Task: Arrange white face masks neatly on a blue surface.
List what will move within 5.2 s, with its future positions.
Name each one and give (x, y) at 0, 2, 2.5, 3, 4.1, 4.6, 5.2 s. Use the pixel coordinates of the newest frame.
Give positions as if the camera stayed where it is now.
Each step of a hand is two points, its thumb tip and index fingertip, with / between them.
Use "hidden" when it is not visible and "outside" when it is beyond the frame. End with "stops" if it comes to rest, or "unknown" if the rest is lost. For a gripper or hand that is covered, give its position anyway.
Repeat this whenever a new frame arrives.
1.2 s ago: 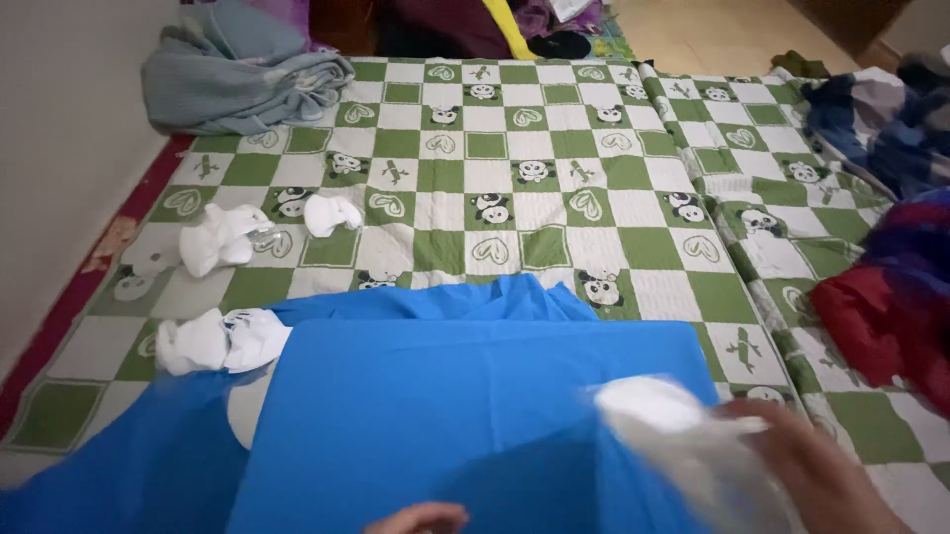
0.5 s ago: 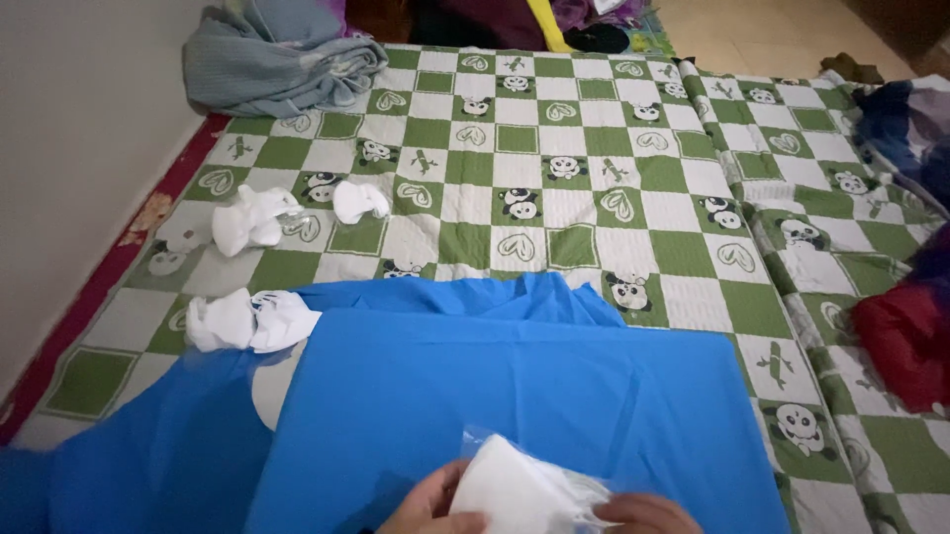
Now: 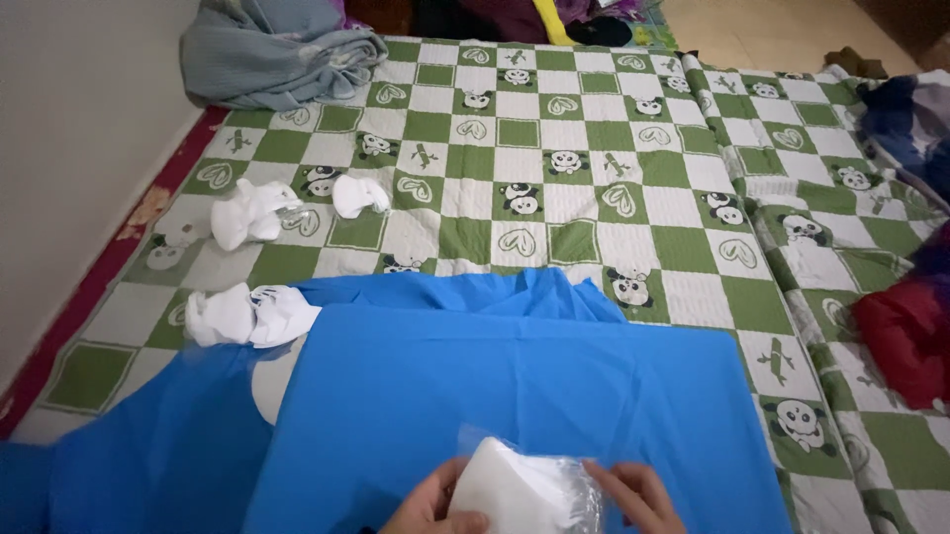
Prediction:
stack of white face masks: (517, 492) (558, 463) (558, 468) (545, 466) (483, 416) (524, 434) (619, 427)
right hand: (604, 506)/(585, 465) (606, 458)/(601, 441) (607, 465)/(592, 456) (585, 480)/(571, 446) (515, 367)/(518, 311) (569, 429)/(550, 409) (640, 432)/(661, 429)

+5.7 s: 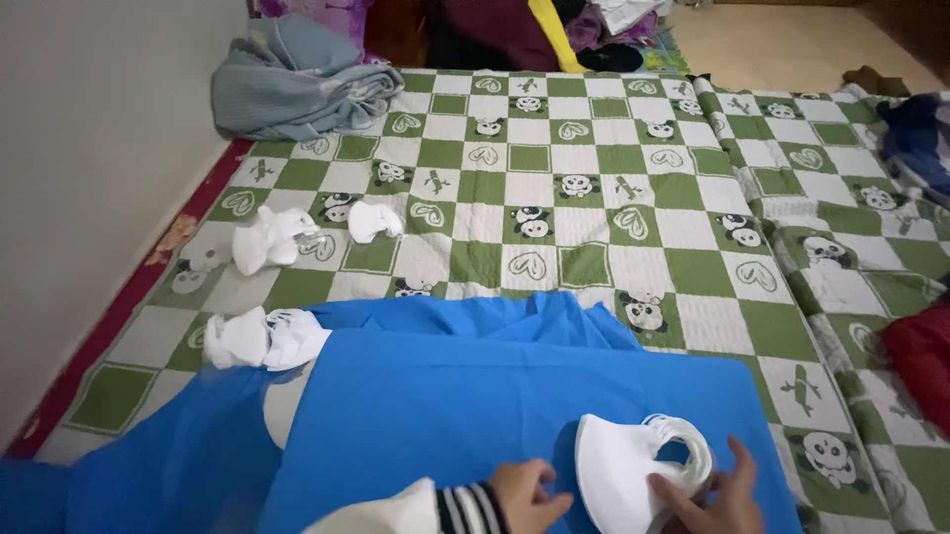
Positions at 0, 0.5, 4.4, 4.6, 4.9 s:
white face mask: hidden (624, 458) (410, 438) stops
left hand: (573, 497)/(553, 480) (603, 468)/(575, 444) (599, 479)/(569, 457) (588, 474)/(570, 467) (583, 475)/(572, 470)
right hand: (655, 475)/(739, 443) (712, 449)/(710, 453) unknown

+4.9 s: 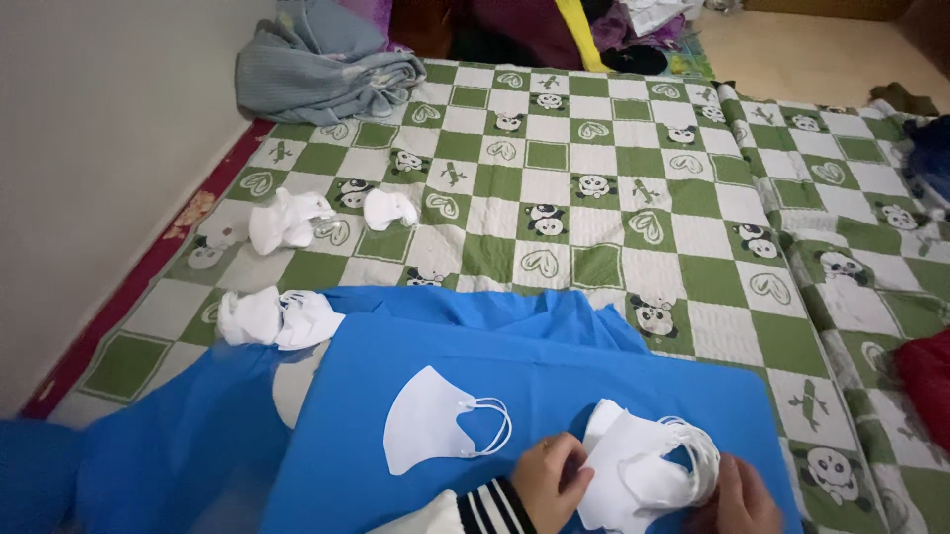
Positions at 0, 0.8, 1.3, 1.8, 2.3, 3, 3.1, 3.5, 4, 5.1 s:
white face mask: (626, 472) (467, 440) (442, 427) stops
left hand: (590, 470)/(579, 465) (433, 444)/(439, 417) (412, 436)/(410, 406) (399, 425)/(406, 402) (435, 433)/(432, 412) (469, 461)/(495, 442) (474, 466)/(503, 451) (509, 505)/(529, 470) (416, 446)/(419, 408) (403, 443)/(410, 407)
right hand: (726, 454)/(703, 462) (727, 458)/(702, 470) (726, 465)/(711, 467) (723, 465)/(710, 466) (726, 465)/(710, 470) (728, 465)/(708, 471) (725, 466)/(703, 472) (723, 462)/(710, 468) (659, 496)/(660, 454) (503, 473)/(493, 457)

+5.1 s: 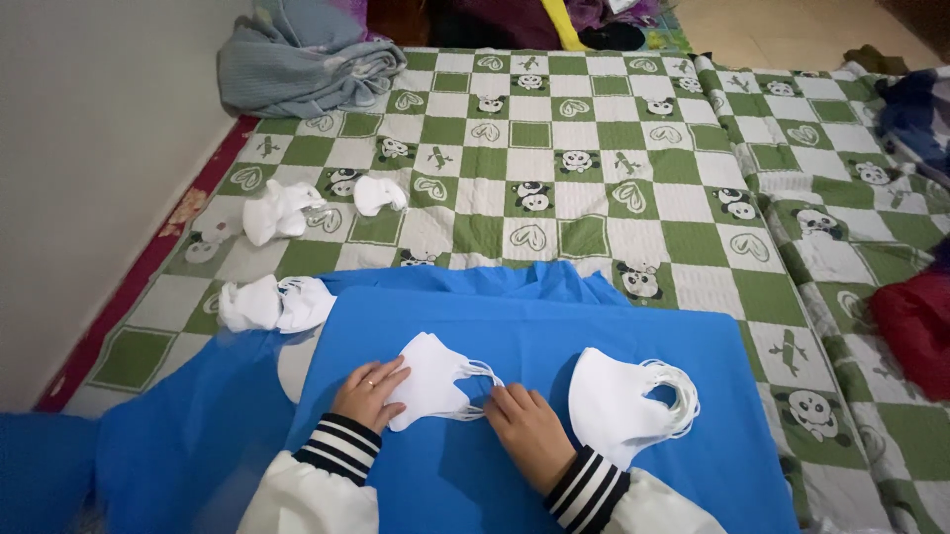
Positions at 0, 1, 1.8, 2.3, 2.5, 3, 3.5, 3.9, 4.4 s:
white face mask: hidden hidden hidden hidden (615, 400) (625, 406) (617, 394) (518, 371) (439, 373)
left hand: (403, 403)/(408, 370) (434, 410)/(437, 400) (409, 423)/(413, 378) (581, 440)/(562, 409) (591, 402)/(558, 381) (594, 404)/(584, 400) (579, 386)/(585, 385) (467, 359)/(480, 344) (409, 362)/(407, 356)
right hand: (496, 417)/(486, 403) (717, 383)/(704, 376) (705, 384)/(694, 377) stops

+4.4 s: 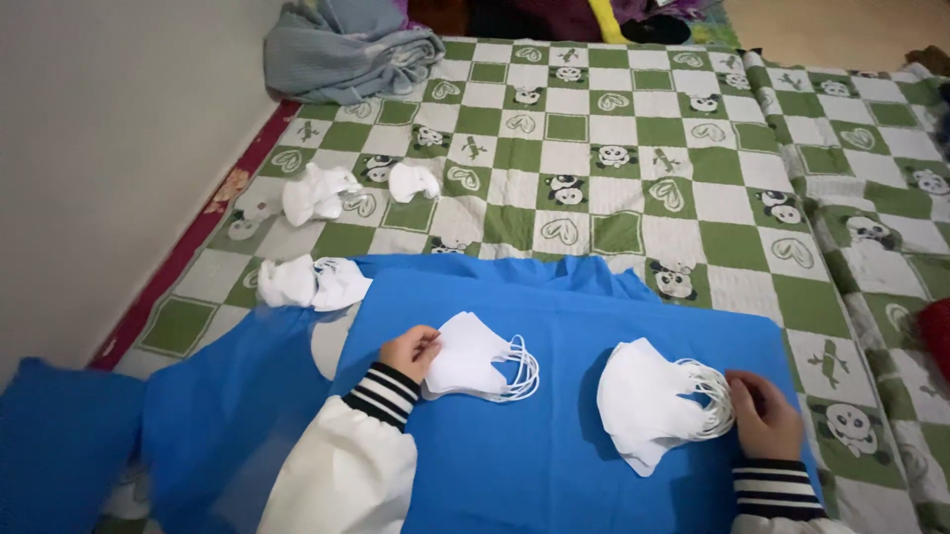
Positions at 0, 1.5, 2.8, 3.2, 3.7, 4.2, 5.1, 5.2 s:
white face mask: hidden hidden (645, 393) (649, 398) (664, 410) (532, 376) (457, 359) (458, 359)
left hand: (440, 343)/(438, 337) (437, 349)/(433, 325) (622, 387)/(593, 375) (623, 391)/(612, 388) (631, 394)/(642, 388) (500, 371)/(491, 356) (423, 363)/(423, 343) (427, 362)/(421, 334)
right hand: (737, 383)/(731, 374) (524, 407)/(511, 384) (736, 391)/(727, 381) (743, 392)/(731, 381) (753, 392)/(739, 383) (628, 418)/(625, 384) (520, 370)/(518, 356) (518, 373)/(515, 354)

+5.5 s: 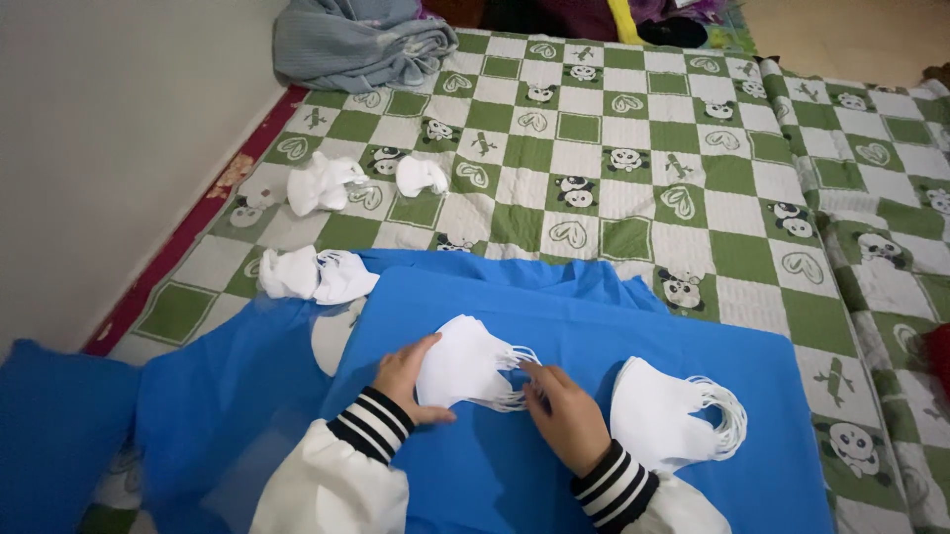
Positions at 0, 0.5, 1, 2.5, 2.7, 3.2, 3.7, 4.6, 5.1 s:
white face mask: hidden hidden hidden hidden hidden (656, 414) (657, 418) (675, 415) (572, 398)
left hand: (456, 418)/(437, 337) (443, 402)/(443, 346) (443, 402)/(439, 360) (453, 396)/(434, 371) (453, 399)/(435, 373) (599, 459)/(604, 452) (632, 430)/(604, 410) (634, 416)/(644, 408) (540, 387)/(544, 380)
right hand: (526, 392)/(520, 365) (512, 399)/(523, 388) (523, 404)/(526, 398) (758, 408)/(751, 394) (757, 402)/(759, 380) (753, 403)/(742, 393) (751, 404)/(740, 396) (758, 397)/(748, 386) (661, 427)/(663, 383)

